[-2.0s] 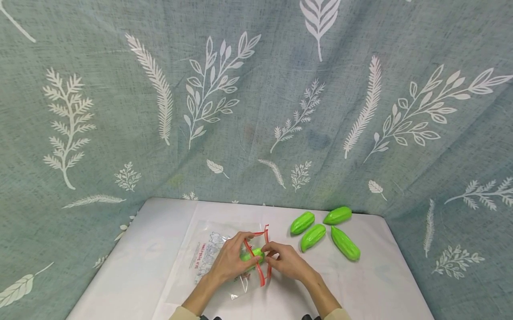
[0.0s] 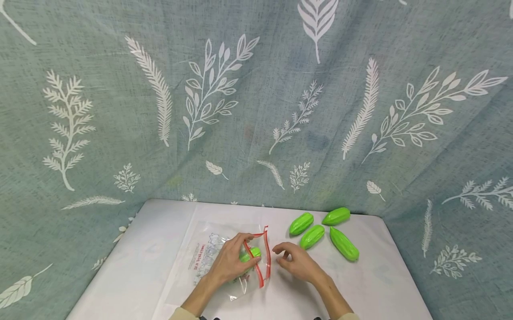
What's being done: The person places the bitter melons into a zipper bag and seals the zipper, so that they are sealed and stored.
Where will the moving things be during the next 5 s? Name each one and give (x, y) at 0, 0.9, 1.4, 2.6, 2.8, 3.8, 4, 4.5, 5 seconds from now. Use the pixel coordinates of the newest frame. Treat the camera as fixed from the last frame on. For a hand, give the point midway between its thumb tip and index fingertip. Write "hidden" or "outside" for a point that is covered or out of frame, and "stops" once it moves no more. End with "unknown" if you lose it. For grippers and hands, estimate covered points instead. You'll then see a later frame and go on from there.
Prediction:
right hand: (266, 254) (302, 244) (322, 241) (334, 243) stops

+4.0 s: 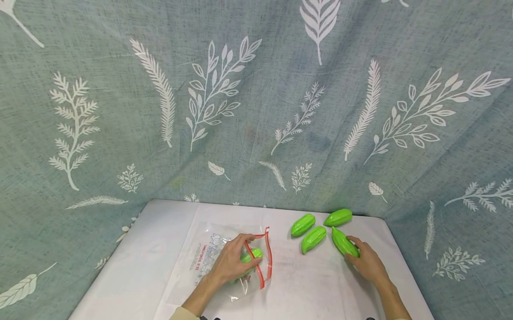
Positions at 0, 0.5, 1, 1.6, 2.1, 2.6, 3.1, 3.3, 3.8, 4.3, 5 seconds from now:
green bitter melon: (345, 244) (346, 243) (345, 242) (344, 241) (341, 241) (339, 241) (337, 240) (336, 241) (334, 241) (333, 242) (328, 243)
right hand: (336, 245) (336, 243) (335, 242) (334, 241) (332, 241) (330, 240) (328, 240) (327, 240) (326, 241) (324, 242) (320, 243)

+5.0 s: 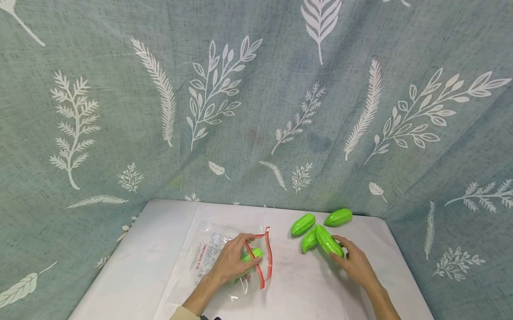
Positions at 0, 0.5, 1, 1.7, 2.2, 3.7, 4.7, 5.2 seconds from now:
green bitter melon: (329, 243) (326, 242) (324, 242) (320, 242) (317, 243) (309, 243) (303, 242) (301, 242)
right hand: (320, 243) (318, 242) (316, 243) (312, 243) (309, 242) (302, 244) (296, 243) (295, 243)

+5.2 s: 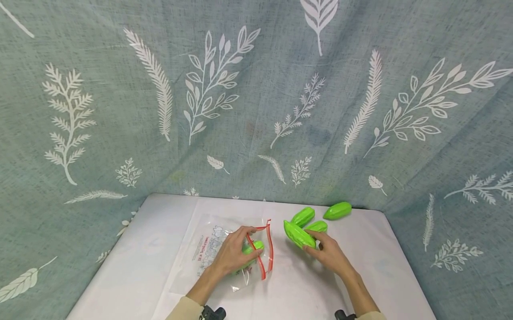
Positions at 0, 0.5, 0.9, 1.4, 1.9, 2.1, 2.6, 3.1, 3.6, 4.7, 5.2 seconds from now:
green bitter melon: (300, 236) (297, 237) (294, 238) (293, 240) (290, 242) (289, 244) (283, 250) (279, 255) (276, 257) (268, 257) (264, 258)
right hand: (294, 237) (291, 238) (290, 240) (289, 242) (287, 243) (285, 245) (280, 249) (276, 253) (271, 255) (265, 252) (264, 249)

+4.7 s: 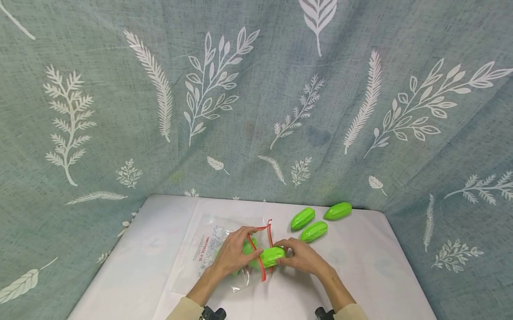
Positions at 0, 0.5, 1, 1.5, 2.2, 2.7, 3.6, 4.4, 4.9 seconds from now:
green bitter melon: (268, 258) (264, 258) (260, 258) (255, 260) stops
right hand: (265, 252) (264, 250) (262, 247) (261, 254) (258, 257) (258, 256) (264, 251) (282, 239) (292, 233)

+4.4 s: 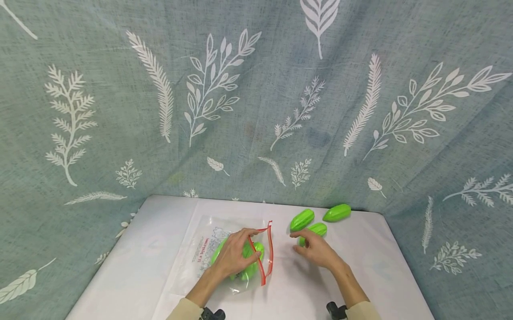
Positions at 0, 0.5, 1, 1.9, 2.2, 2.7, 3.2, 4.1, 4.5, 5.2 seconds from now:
green bitter melon: (314, 232) (314, 232) (314, 232) (312, 234) (312, 234) (308, 237) (308, 236) (306, 235) (304, 237) (300, 239)
right hand: (282, 241) (292, 234) (301, 230) (305, 229) (305, 230) (305, 234) (303, 235) (302, 235) (300, 237) (296, 239)

